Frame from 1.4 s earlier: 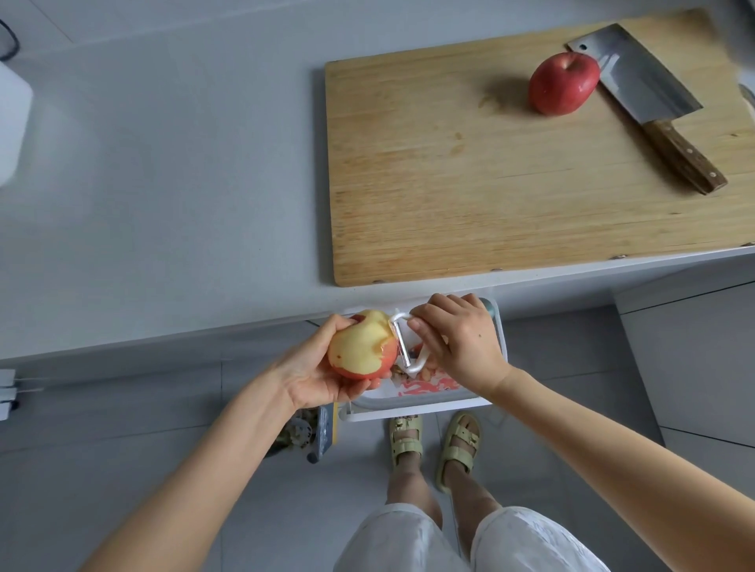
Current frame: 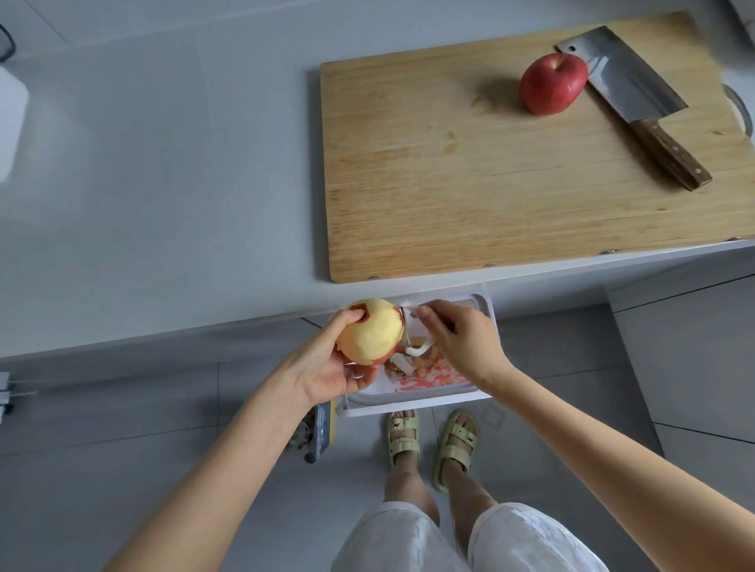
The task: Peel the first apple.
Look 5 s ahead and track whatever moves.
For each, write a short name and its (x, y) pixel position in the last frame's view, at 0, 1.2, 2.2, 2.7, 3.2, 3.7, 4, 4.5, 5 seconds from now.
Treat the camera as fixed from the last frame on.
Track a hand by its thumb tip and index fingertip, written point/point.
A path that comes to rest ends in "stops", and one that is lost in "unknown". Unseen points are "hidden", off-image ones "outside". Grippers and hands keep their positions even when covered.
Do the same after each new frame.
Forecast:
white peeler with teal handle: (420, 331) (415, 334) (418, 342) (420, 335) (402, 337) (416, 326) (406, 335) (404, 334) (418, 326)
left hand: (370, 314)/(376, 330) (350, 317)/(384, 335) (360, 318)/(391, 339) (364, 316)/(372, 329) (368, 315)/(387, 340) (359, 312)/(386, 336) (364, 306)/(388, 326) (369, 313)/(393, 339) (357, 314)/(386, 335)
right hand: (420, 307)/(419, 327) (412, 304)/(411, 321) (416, 320)/(416, 343) (423, 317)/(419, 342) (403, 307)/(400, 312) (417, 298)/(412, 316) (409, 305)/(402, 307) (401, 299)/(400, 301) (418, 299)/(413, 301)

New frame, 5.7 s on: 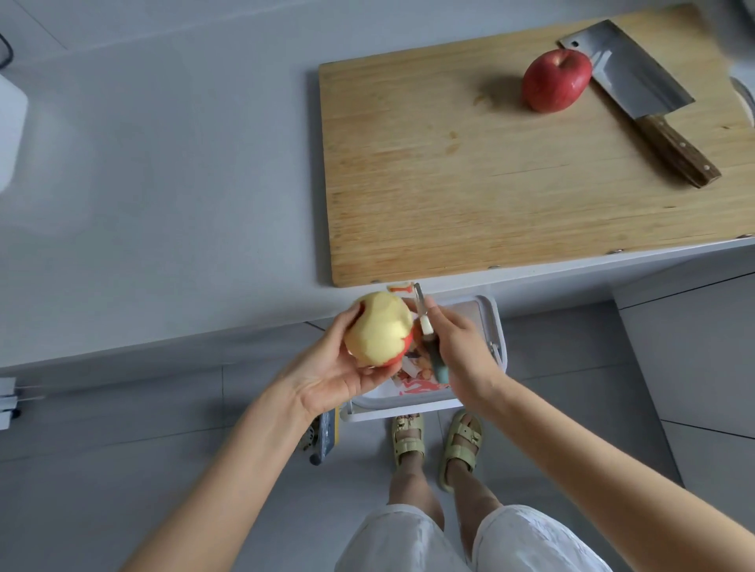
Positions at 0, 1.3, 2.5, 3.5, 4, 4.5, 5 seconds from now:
partly peeled apple: (380, 329) (380, 356) (393, 340) (385, 341) (376, 348) (368, 333) (370, 338)
white peeler with teal handle: (428, 331) (418, 338) (425, 332) (442, 340) (407, 342) (427, 341) (430, 348)
left hand: (369, 305)/(399, 324) (395, 314)/(402, 341) (395, 314)/(418, 320) (389, 320)/(394, 329) (377, 319)/(393, 328) (367, 305)/(375, 322) (375, 314)/(373, 329)
right hand: (420, 299)/(394, 311) (407, 299)/(416, 304) (433, 311)/(440, 354) (440, 307)/(453, 332) (411, 308)/(414, 318) (430, 310)/(446, 344) (430, 320)/(436, 343)

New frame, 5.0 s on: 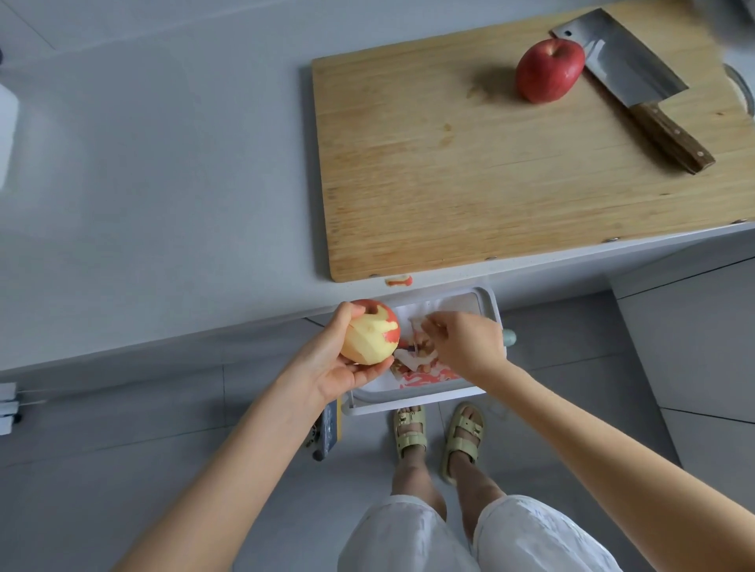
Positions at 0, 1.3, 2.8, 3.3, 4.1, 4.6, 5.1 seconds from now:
partly peeled apple: (369, 333) (364, 326) (364, 333) (366, 339) (369, 337) (371, 346) (364, 351)
white peeler with teal handle: (429, 341) (426, 332) (395, 328) (413, 339) (396, 335) (415, 338) (411, 333)
left hand: (374, 309)/(372, 323) (369, 302)/(367, 316) (370, 307)/(381, 310) (366, 317)/(397, 347) (377, 308)/(393, 317) (380, 325)/(388, 341) (373, 332)/(396, 368)
right hand: (429, 313)/(435, 336) (426, 321)/(436, 307) (397, 296)/(410, 313) (403, 304)/(411, 320) (399, 299)/(418, 324) (409, 295)/(417, 309) (401, 288)/(402, 306)

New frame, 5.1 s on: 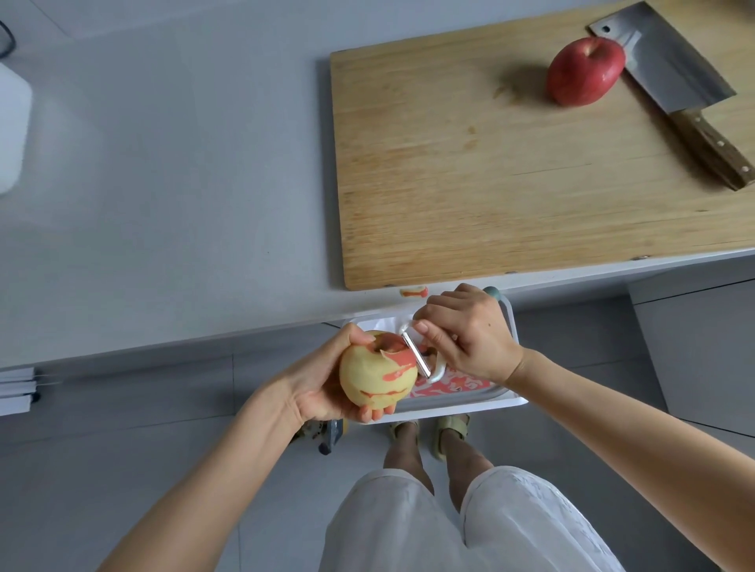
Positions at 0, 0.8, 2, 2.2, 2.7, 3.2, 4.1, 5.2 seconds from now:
partly peeled apple: (379, 370) (393, 350) (388, 347) (376, 341) (372, 326) (370, 324) (385, 329) (397, 329)
white peeler with teal handle: (427, 353) (451, 353) (442, 339) (425, 344) (452, 346) (433, 324) (447, 321) (430, 321)
left hand: (389, 355)/(411, 387) (403, 338)/(412, 338) (395, 327)/(421, 355) (382, 319)/(399, 341) (374, 307)/(365, 321) (377, 302)/(364, 320) (383, 309)/(401, 329) (399, 315)/(418, 298)
right hand: (419, 307)/(419, 321) (462, 328)/(460, 345) (438, 302)/(447, 314) (433, 301)/(436, 314) (437, 327)/(469, 341) (434, 301)/(422, 306) (442, 291)/(435, 301) (436, 283)/(436, 295)

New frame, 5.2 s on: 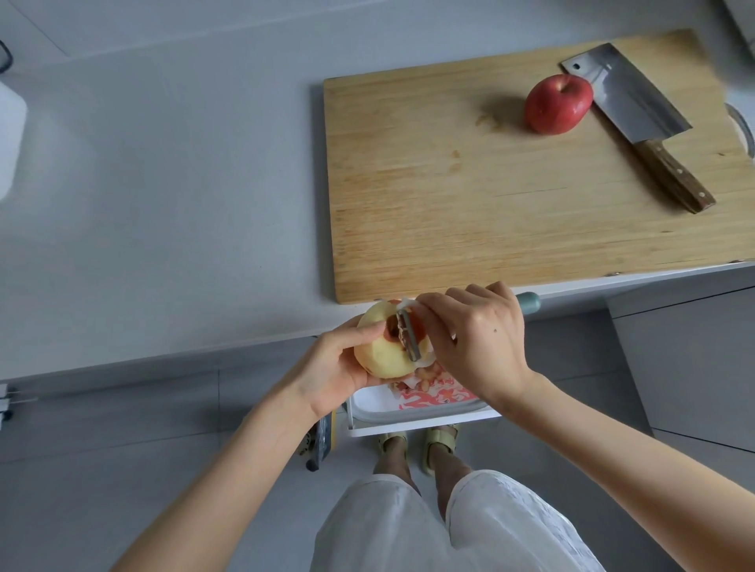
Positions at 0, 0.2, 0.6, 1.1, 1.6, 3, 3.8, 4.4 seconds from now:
partly peeled apple: (387, 341) (384, 341) (383, 353) (371, 350) (370, 353) (375, 351) (376, 361) (377, 365)
white peeler with teal handle: (418, 334) (410, 339) (415, 347) (444, 371) (411, 354) (449, 384) (402, 358) (432, 347)
left hand: (389, 328)/(406, 312) (390, 317)/(407, 309) (391, 327)/(402, 329) (387, 355)/(394, 323) (382, 335)/(386, 339) (387, 333)/(398, 353) (379, 338)/(388, 359) (384, 357)/(391, 356)
right hand: (424, 297)/(423, 309) (415, 303)/(416, 313) (414, 307)/(416, 316) (415, 330)/(424, 378) (415, 321)/(410, 324) (430, 376)/(414, 406) (406, 323)/(411, 334) (436, 317)/(425, 322)

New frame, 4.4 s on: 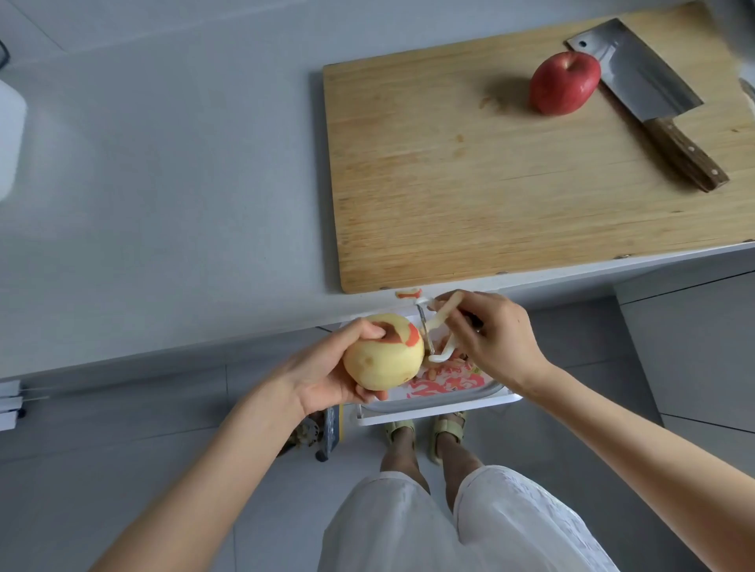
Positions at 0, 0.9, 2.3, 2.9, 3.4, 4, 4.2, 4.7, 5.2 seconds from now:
white peeler with teal handle: (440, 334) (442, 342) (416, 333) (439, 340) (457, 341) (445, 348) (443, 335) (413, 348) (434, 338)
left hand: (392, 344)/(398, 343) (390, 345)/(409, 335) (375, 303)/(400, 313) (369, 295)/(404, 328) (376, 307)/(393, 322) (379, 355)/(398, 329) (374, 355)/(398, 326) (385, 306)/(422, 336) (382, 323)/(412, 351)
right hand: (443, 303)/(432, 308) (431, 318)/(453, 353) (426, 299)/(448, 324) (428, 305)/(454, 334) (413, 347)/(423, 355) (446, 361)/(438, 352) (433, 343)/(427, 330) (411, 307)/(437, 324) (434, 294)/(461, 319)

